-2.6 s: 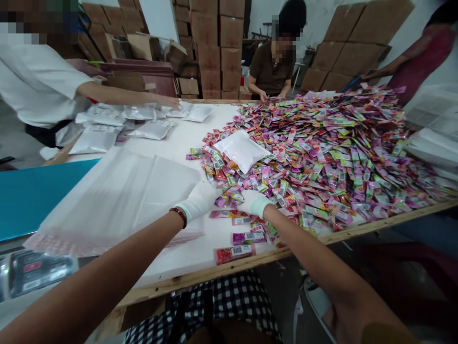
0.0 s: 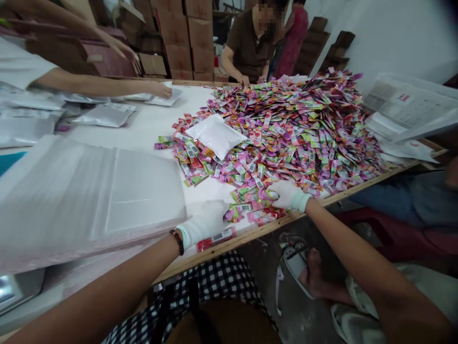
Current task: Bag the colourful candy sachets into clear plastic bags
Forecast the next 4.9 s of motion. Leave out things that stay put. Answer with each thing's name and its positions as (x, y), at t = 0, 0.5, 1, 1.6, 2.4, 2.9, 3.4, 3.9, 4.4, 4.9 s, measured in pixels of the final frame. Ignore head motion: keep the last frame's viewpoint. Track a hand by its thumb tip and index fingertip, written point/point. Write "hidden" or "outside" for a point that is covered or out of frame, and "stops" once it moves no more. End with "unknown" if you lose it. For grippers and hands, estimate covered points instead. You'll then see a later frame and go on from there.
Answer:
handful of colourful candy sachets: (232, 212) (219, 229) (218, 202) (216, 183) (217, 196) (237, 192) (238, 190) (219, 219) (216, 211) (215, 210)
translucent plastic bag: hidden hidden hidden hidden hidden (135, 194) (174, 196) (167, 201) (162, 201) (164, 194)
left hand: (225, 220)/(225, 217) (210, 238)/(210, 235) (217, 205)/(215, 203) (217, 192)/(215, 188) unknown

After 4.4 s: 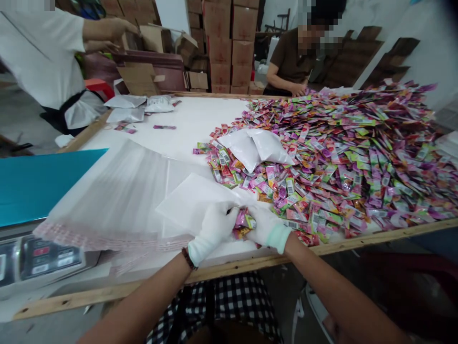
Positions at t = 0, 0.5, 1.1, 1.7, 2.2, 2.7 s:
handful of colourful candy sachets: (243, 222) (243, 220) (247, 222) (251, 225) (261, 182) (260, 134)
translucent plastic bag: (197, 203) (199, 196) (201, 197) (205, 196) (188, 188) (239, 184)
left hand: (236, 211)/(240, 214) (231, 210)/(233, 212) (235, 214)/(234, 213) (241, 214)/(241, 214) (229, 177)/(225, 189) (234, 137)/(229, 153)
right hand: (243, 234)/(244, 216) (248, 229)/(239, 209) (242, 229)/(240, 208) (249, 220)/(245, 210) (277, 188)/(266, 183) (283, 138)/(290, 146)

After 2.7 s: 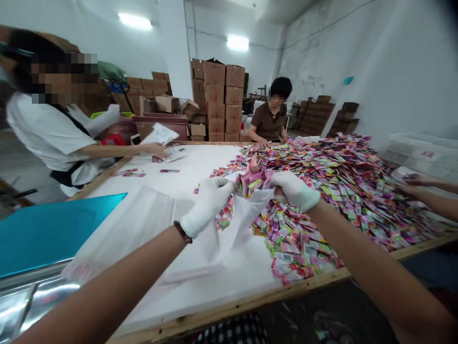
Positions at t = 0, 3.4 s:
translucent plastic bag: (240, 218) (247, 306)
left hand: (235, 185)/(232, 196) (201, 339)/outside
right hand: (267, 184)/(273, 189) (326, 315)/(320, 315)

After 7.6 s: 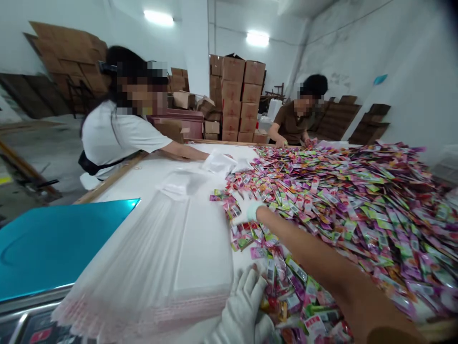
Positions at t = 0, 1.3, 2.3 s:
left hand: (269, 320)/(266, 279) (279, 267)/(276, 269) (275, 245)/(273, 250)

